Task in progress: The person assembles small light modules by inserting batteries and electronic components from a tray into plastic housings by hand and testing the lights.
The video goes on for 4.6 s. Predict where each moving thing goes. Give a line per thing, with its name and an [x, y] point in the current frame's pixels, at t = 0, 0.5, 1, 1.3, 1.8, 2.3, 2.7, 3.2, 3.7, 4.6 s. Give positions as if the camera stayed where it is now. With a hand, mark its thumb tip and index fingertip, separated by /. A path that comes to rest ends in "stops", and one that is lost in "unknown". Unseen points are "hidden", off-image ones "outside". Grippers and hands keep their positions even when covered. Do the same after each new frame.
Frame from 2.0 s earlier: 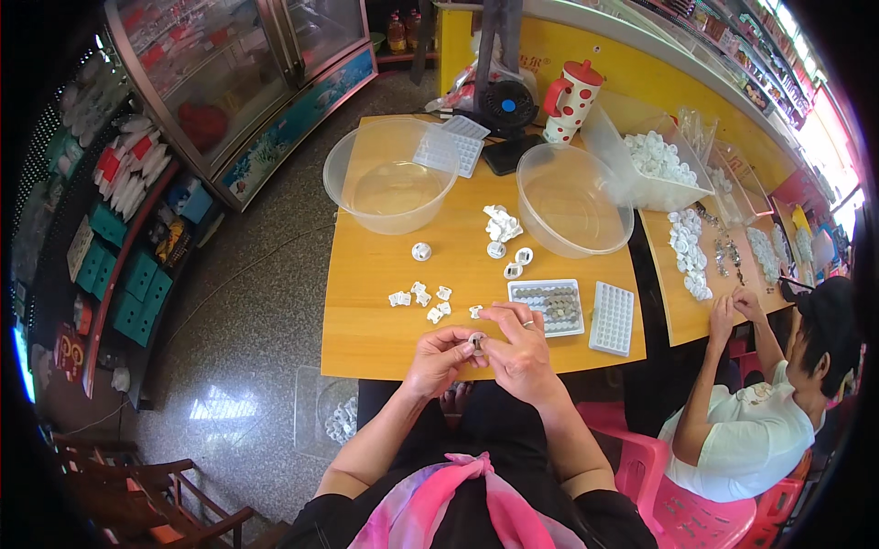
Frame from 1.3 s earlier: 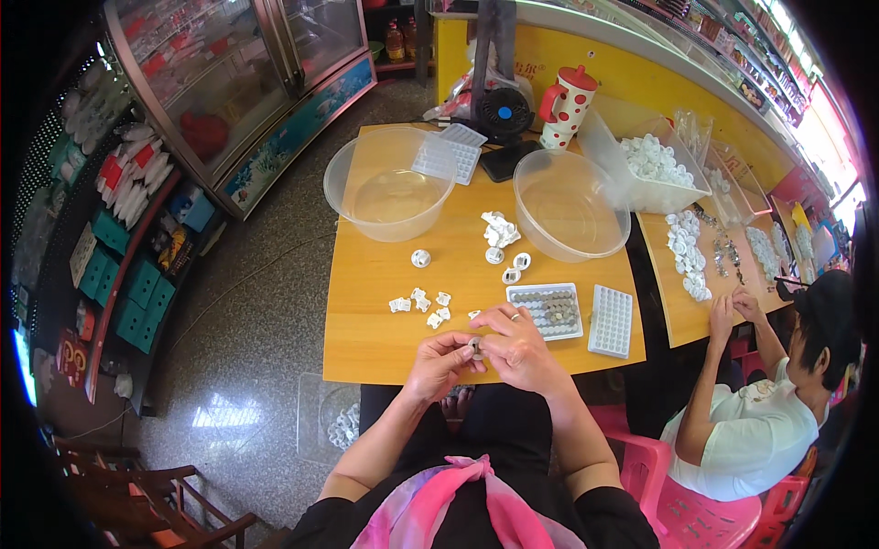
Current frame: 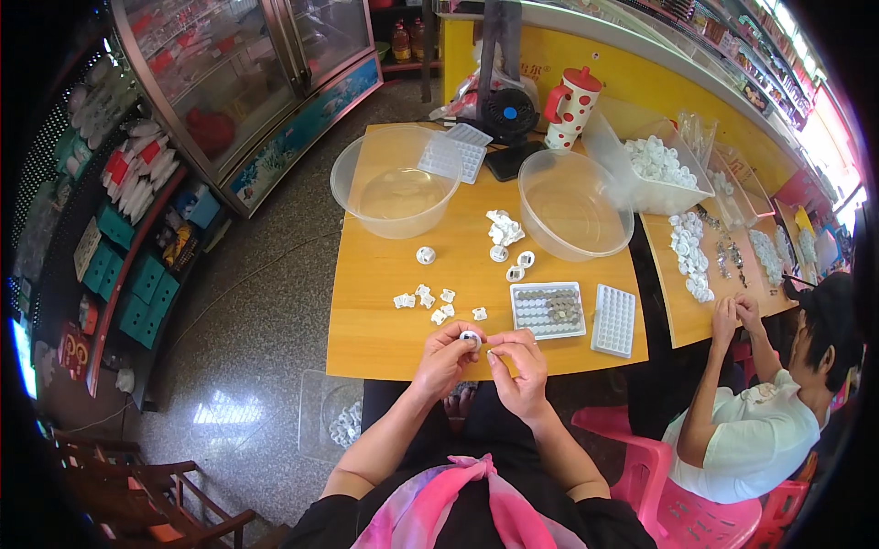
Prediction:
round white plastic housing: [470, 339] [469, 342] [465, 340] [464, 345] [478, 339] [482, 342] [484, 345] [481, 352] [485, 351] hidden
left hand: [473, 339]/[480, 334] [474, 340]/[480, 336] [470, 342]/[476, 336] [471, 346]/[476, 342] [479, 347]/[488, 327] [480, 355]/[489, 332] [480, 358]/[491, 341] stops
right hand: [495, 356]/[498, 354] [494, 360]/[498, 358] [499, 361]/[503, 359] [499, 362]/[504, 361] [509, 358]/[513, 356] [503, 349]/[506, 347] [498, 358]/[493, 348] [497, 353]/[495, 352] [520, 351]/[523, 346] [564, 324]/[564, 321]

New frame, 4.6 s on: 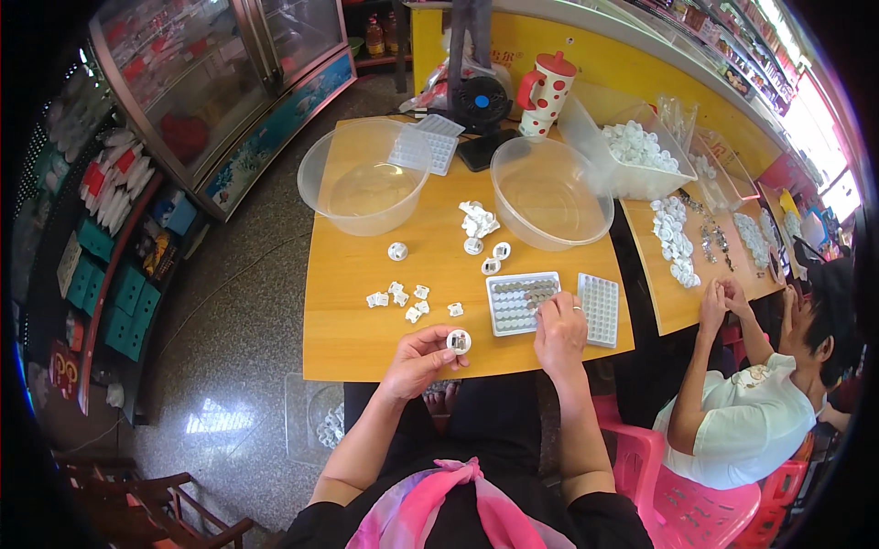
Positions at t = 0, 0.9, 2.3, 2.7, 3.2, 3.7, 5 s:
round white plastic housing: hidden [456, 342] [415, 355] [421, 356] [432, 365] [433, 367] [441, 359]
small white battery cover: [455, 309] [455, 309] hidden [454, 342] [436, 367] [437, 369] [441, 359]
right hand: [544, 316]/[544, 313] [470, 354]/[465, 343] [463, 326]/[453, 317] [456, 351]/[456, 340] [442, 375]/[445, 372] [440, 375]/[445, 372] [452, 363]/[452, 359]

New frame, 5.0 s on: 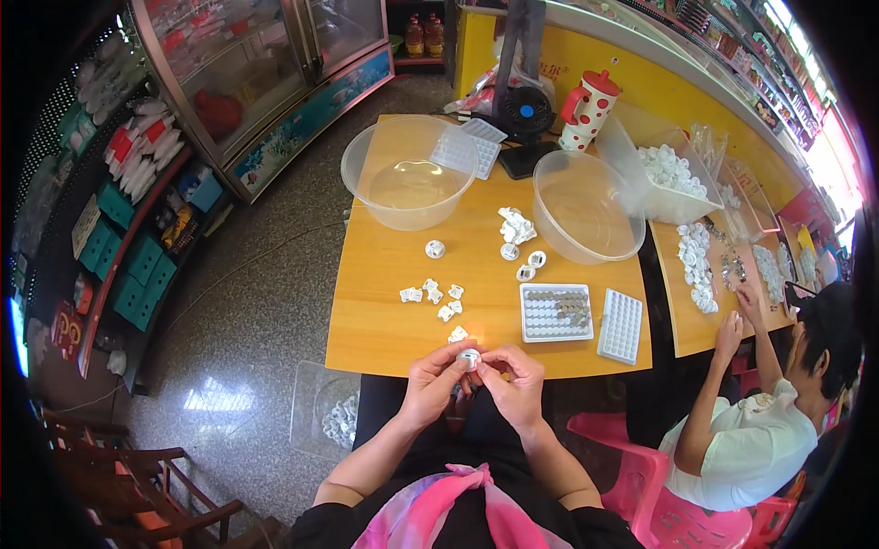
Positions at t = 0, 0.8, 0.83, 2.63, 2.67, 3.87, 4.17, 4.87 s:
round white plastic housing: [434, 248] [434, 248] [434, 248] [434, 248] [434, 248] [468, 347] [485, 333] [493, 343]
left hand: [464, 362]/[474, 341] [465, 363]/[472, 336] [465, 364]/[472, 337] [355, 424]/[353, 417] [352, 424]/[349, 417] [467, 359]/[472, 328] [484, 344]/[488, 317] [483, 349]/[494, 327]
right hand: [480, 365]/[481, 360] [482, 361]/[483, 348] [482, 362]/[482, 349] [454, 282]/[452, 263] [445, 275]/[442, 256] [556, 331]/[555, 328] [568, 319]/[567, 314] [505, 348]/[508, 346]

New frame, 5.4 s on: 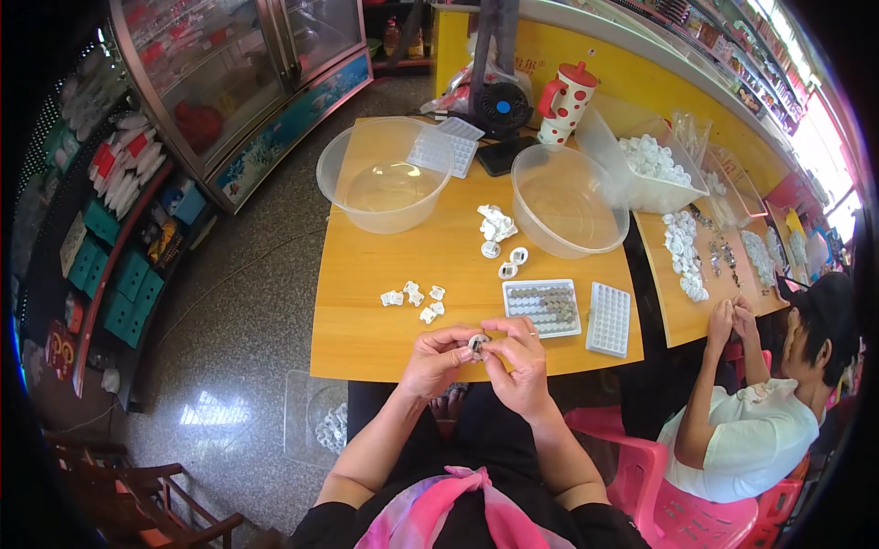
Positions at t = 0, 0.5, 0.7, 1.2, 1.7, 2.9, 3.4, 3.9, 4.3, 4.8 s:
round white plastic housing: [478, 344] [475, 343] [476, 343] [477, 342] [476, 343] [401, 358] [432, 340] [432, 333] stops
small white battery cover: hidden hidden hidden hidden hidden [442, 345] [451, 342] stops
left hand: [469, 355]/[478, 336] [467, 351]/[476, 328] [467, 349]/[476, 328] [467, 349]/[479, 327] [465, 350]/[476, 327] [402, 354]/[405, 339] [429, 350]/[432, 324] [423, 342]/[430, 317] stops
right hand: [488, 353]/[487, 348] [559, 317]/[559, 311] [542, 305]/[540, 297] [523, 303]/[523, 294] [492, 349]/[492, 342] [460, 350]/[460, 338] [467, 356]/[461, 341] [476, 344]/[474, 334] [468, 343]/[466, 338] [467, 343]/[468, 340]

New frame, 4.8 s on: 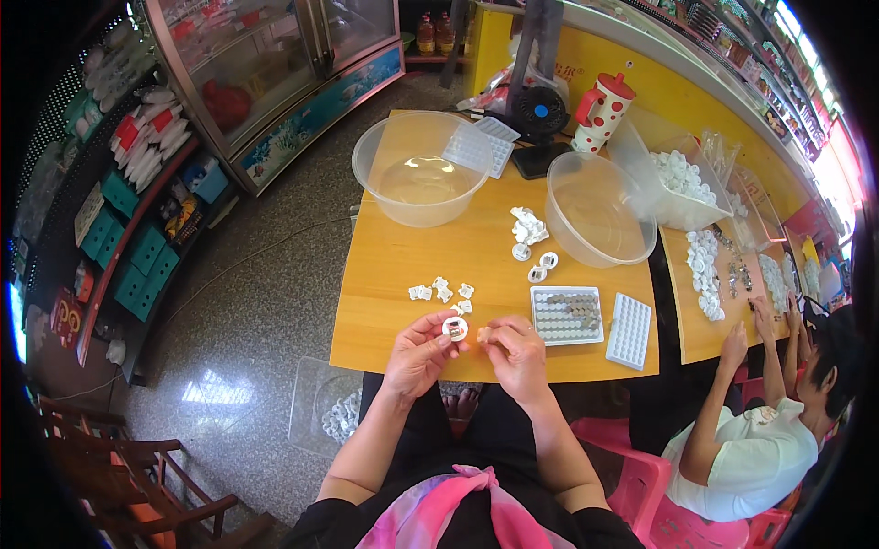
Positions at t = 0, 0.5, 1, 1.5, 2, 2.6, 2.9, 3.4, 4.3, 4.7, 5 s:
round white plastic housing: [455, 328] [455, 328] [463, 339] [481, 356] stops
small white battery cover: [482, 338] [478, 337] [486, 332] [484, 355] stops
left hand: [447, 336]/[456, 313] [446, 336]/[455, 313] [452, 345]/[465, 323] [468, 359]/[487, 337] [470, 361]/[488, 340] [476, 363]/[486, 341] stops
right hand: [492, 343]/[494, 340] [489, 346]/[487, 337] [497, 348]/[501, 343] [487, 364]/[496, 361] [486, 366]/[495, 362] [494, 358]/[497, 349] [496, 357]/[499, 349] [494, 359]/[495, 356] stops

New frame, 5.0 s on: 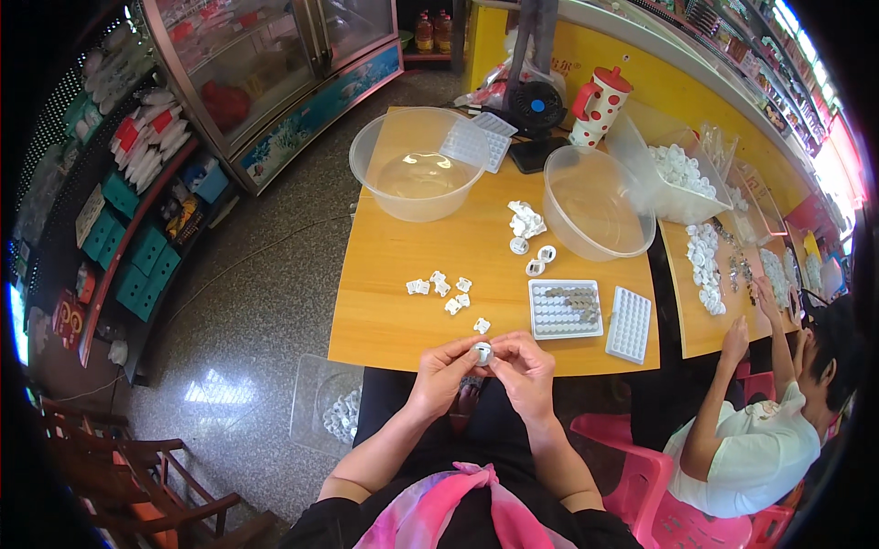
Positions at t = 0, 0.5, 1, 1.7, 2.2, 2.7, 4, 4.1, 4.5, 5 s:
round white plastic housing: [518, 244] [518, 244] [518, 244] [518, 244] [518, 244] [487, 257] [475, 279] stops
round white plastic housing: [547, 254] [547, 254] [547, 254] [547, 254] hidden hidden [507, 282] [512, 299] [519, 348] [482, 361]
round white plastic housing: [536, 266] [536, 266] [536, 266] [536, 266] [536, 268] hidden [497, 308] stops
left hand: [476, 354]/[485, 338] [479, 358]/[486, 341] [479, 361]/[487, 341] [337, 403]/[338, 398] [351, 406]/[348, 400] [349, 380]/[351, 371] [409, 332]/[404, 312] [414, 335]/[411, 316] [497, 336]/[517, 328] [470, 358]/[487, 351]
right hand: [491, 357]/[494, 351] [490, 361]/[493, 352] [493, 351]/[494, 347] [479, 343]/[481, 330] [538, 275]/[543, 251] [493, 272]/[496, 247] [516, 285]/[513, 276] [517, 300]/[513, 291] [525, 339]/[515, 328] [577, 335]/[579, 329]

